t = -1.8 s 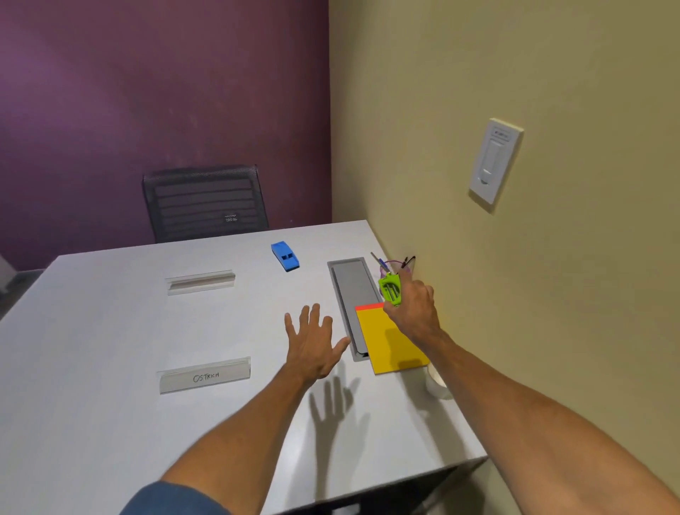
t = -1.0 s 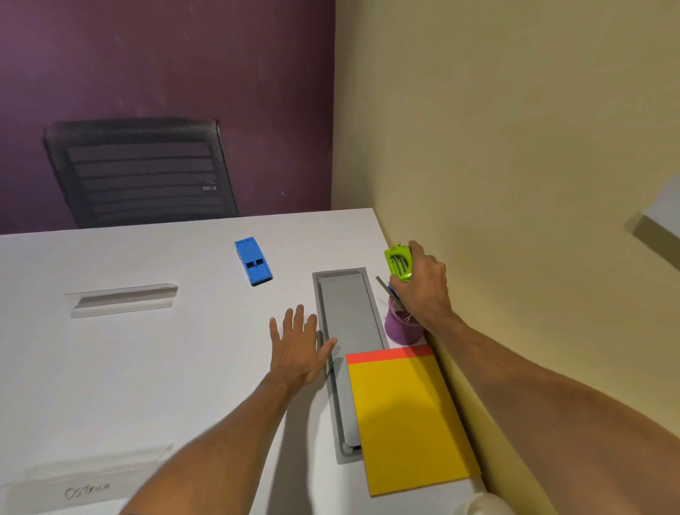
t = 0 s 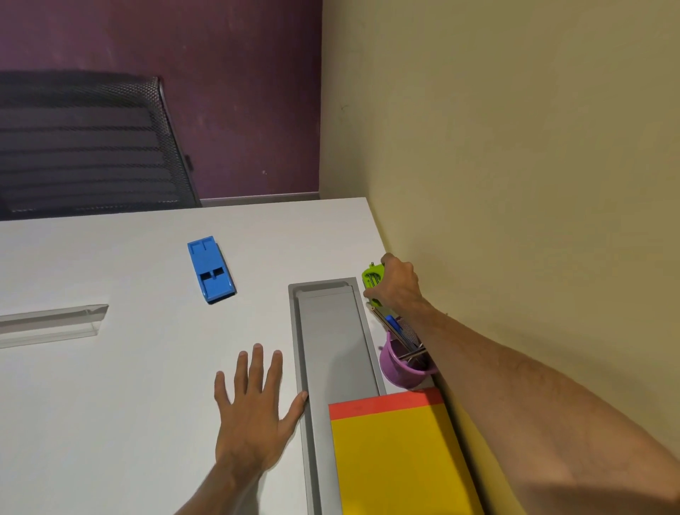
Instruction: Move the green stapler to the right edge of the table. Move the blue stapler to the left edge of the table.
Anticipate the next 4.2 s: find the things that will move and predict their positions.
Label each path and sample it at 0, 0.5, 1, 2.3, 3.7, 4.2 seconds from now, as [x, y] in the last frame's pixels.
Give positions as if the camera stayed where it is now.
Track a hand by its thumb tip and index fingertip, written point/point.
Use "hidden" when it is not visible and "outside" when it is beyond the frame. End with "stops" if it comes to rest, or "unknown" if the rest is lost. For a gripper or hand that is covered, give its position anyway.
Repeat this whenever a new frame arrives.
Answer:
green stapler: [373, 279] [374, 285] [371, 285] [378, 302] [399, 309] [399, 309]
left hand: [302, 393]/[275, 355] [300, 393]/[275, 356] [300, 393]/[275, 357] [300, 394]/[274, 356] [223, 446]/[192, 386] unknown
right hand: [363, 293]/[383, 267] [367, 306]/[387, 267] [368, 308]/[383, 270] [390, 302]/[381, 288] [292, 425]/[339, 371] outside

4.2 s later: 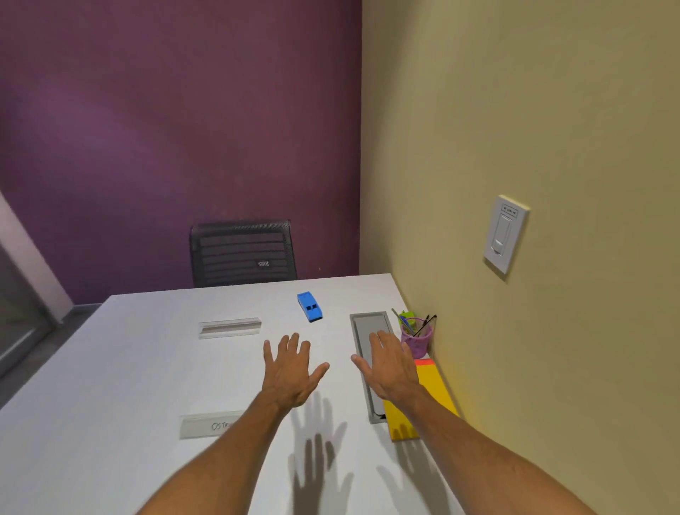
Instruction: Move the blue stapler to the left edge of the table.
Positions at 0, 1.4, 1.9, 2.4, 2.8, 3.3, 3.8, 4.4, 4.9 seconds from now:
left hand: [333, 357]/[307, 339] outside outside outside outside outside outside [77, 220]/[87, 212] [167, 204]/[177, 198]
right hand: [356, 352]/[374, 331] outside outside outside outside outside outside [85, 227]/[109, 221] [171, 208]/[190, 206]

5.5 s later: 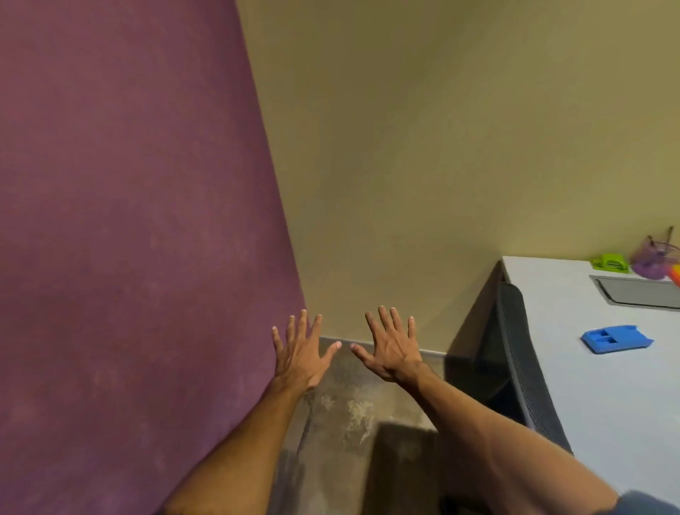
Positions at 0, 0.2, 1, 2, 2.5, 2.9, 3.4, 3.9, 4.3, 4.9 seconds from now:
blue stapler: [616, 339] [616, 339] [616, 339] [616, 339] [632, 334] [625, 306] [581, 260] [573, 258] [572, 258] [566, 254]
left hand: [338, 337]/[318, 308] [356, 289]/[342, 265] [470, 226]/[470, 212] [548, 265]/[566, 259] [552, 277]/[567, 281] [540, 264]/[554, 270] [523, 267]/[539, 263] [520, 273]/[531, 271] [521, 273]/[533, 267] [520, 274]/[537, 264]
right hand: [352, 339]/[370, 308] [367, 292]/[388, 271] [479, 220]/[504, 216] [579, 288]/[612, 294] [601, 332]/[631, 325] [601, 303]/[620, 301] [569, 254]/[589, 255] [564, 250]/[582, 253] [566, 248]/[582, 253] [568, 247]/[589, 252]

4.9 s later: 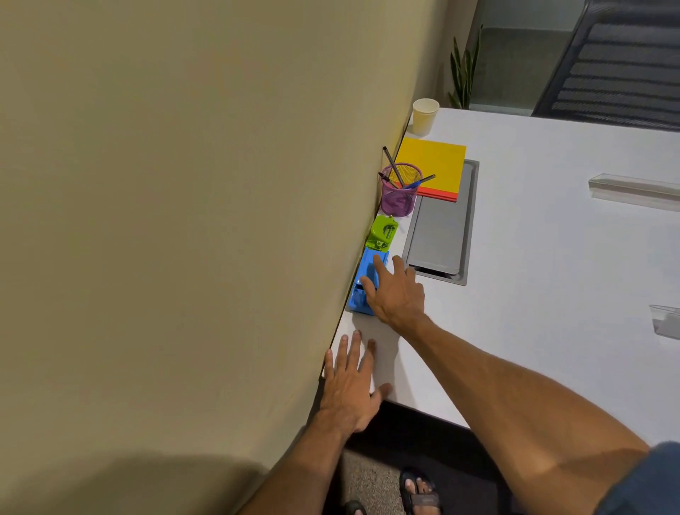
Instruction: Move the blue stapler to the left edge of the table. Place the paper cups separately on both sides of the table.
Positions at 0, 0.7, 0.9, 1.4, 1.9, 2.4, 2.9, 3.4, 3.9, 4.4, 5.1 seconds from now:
left hand: [389, 379]/[369, 333] [441, 359]/[398, 317] [479, 361]/[429, 310] outside unknown
right hand: [365, 275]/[380, 253] [447, 315]/[461, 280] [492, 335]/[510, 292] outside unknown

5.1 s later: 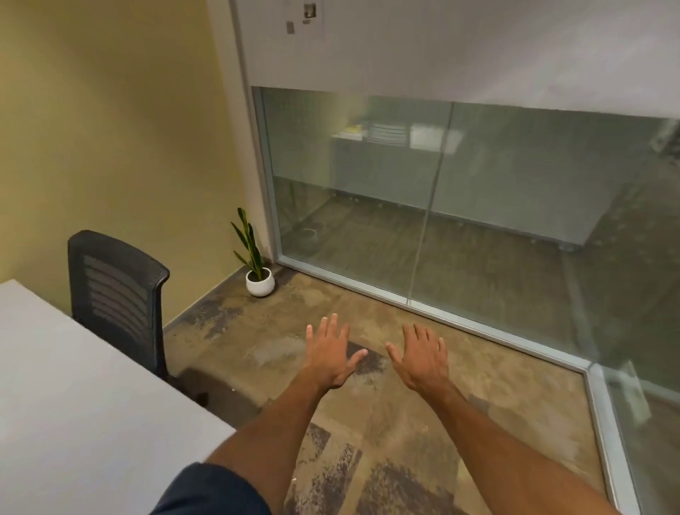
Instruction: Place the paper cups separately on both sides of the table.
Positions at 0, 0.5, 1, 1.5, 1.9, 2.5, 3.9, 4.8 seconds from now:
left hand: [364, 346]/[345, 321] [314, 257]/[297, 246] [248, 216]/[229, 211] [175, 188]/[148, 184] [89, 198]/[54, 199] outside outside outside
right hand: [389, 342]/[403, 330] [330, 253]/[339, 242] [262, 209]/[267, 200] [194, 184]/[193, 176] [111, 193]/[107, 186] [3, 229]/outside outside outside

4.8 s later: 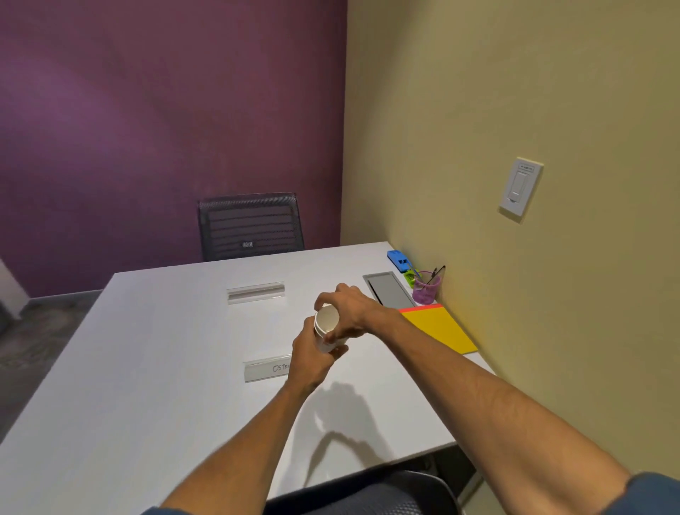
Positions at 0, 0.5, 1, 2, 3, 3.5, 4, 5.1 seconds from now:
white paper cup: [327, 321] [325, 307] [351, 330] [349, 339] stops
white paper cup: [326, 339] [284, 348] [276, 352] [274, 367] outside outside outside outside
left hand: [345, 348]/[327, 328] [298, 363]/[276, 343] [292, 360]/[269, 341] [290, 376]/[270, 357] outside outside outside outside
right hand: [324, 339]/[317, 305] [318, 313]/[317, 285] [349, 340]/[345, 316] [343, 343]/[342, 319] outside outside outside outside/[3, 319]

